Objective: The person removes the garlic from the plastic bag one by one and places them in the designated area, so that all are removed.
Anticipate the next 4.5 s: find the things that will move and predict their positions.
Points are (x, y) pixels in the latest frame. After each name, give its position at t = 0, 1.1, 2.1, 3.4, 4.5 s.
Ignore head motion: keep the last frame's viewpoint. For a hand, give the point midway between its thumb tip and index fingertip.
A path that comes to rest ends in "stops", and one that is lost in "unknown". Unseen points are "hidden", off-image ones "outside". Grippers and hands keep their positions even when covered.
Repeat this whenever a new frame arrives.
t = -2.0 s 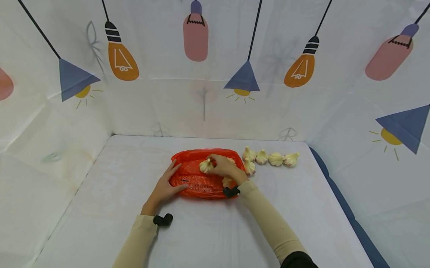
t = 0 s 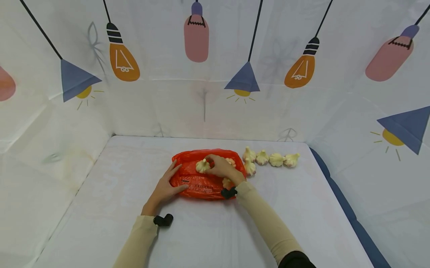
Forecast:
white garlic bulb: (203, 167) (205, 162) (224, 153) (252, 154) (262, 163)
right hand: (203, 168) (206, 163) (228, 155) (257, 157) (267, 166)

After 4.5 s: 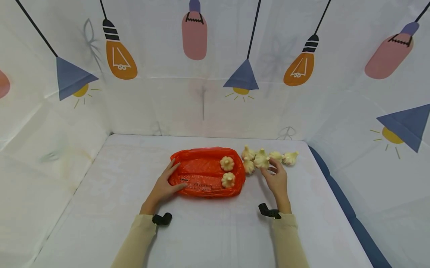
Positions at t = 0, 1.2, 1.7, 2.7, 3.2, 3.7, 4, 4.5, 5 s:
white garlic bulb: (227, 163) (227, 163) (227, 163) (227, 163) (227, 163) (227, 163) (226, 163) (223, 164) (210, 167)
right hand: (266, 165) (266, 170) (266, 169) (271, 161) (247, 152) (222, 154) (224, 160) (221, 165) (210, 166)

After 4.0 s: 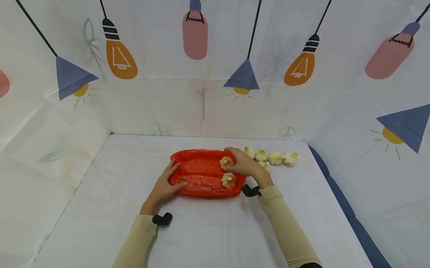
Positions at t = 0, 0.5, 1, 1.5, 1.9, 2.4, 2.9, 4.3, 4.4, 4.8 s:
white garlic bulb: (226, 163) (223, 164) (211, 167) (210, 167) (210, 167) (211, 167) (211, 167) (215, 158) (216, 158) (221, 154)
right hand: (224, 160) (222, 165) (210, 166) (212, 164) (210, 167) (212, 167) (213, 167) (217, 160) (218, 159) (224, 155)

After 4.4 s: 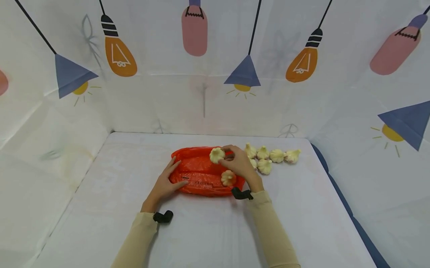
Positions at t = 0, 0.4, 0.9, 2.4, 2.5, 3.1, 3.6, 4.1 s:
white garlic bulb: (217, 156) (222, 152) (236, 149) (275, 154) (276, 155) (281, 164) (279, 168) (279, 168)
right hand: (219, 157) (225, 153) (240, 150) (280, 156) (281, 158) (287, 167) stops

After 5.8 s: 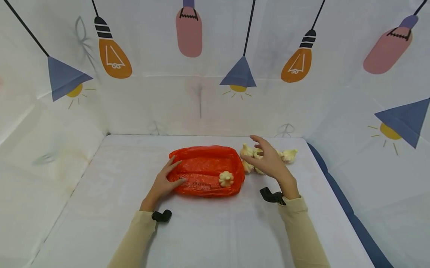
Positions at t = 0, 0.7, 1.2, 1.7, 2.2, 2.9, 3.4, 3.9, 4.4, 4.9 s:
white garlic bulb: (226, 179) (226, 179) (226, 179) (226, 179) (226, 181) (223, 183) (204, 175) (202, 178) (201, 180) (198, 182)
right hand: (247, 147) (219, 152) (222, 165) (226, 171) (226, 179) (222, 184) (207, 174) (204, 177) (199, 181) (198, 183)

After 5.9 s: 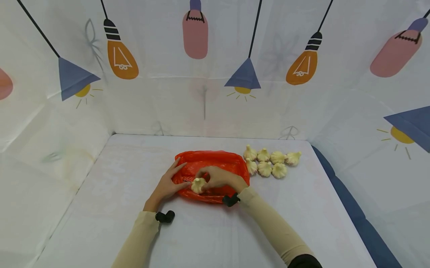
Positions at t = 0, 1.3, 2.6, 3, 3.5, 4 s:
white garlic bulb: (198, 185) (209, 165) (261, 156) (275, 160) (287, 170) (292, 173)
right hand: (198, 188) (213, 166) (268, 158) (281, 163) (294, 172) (300, 176)

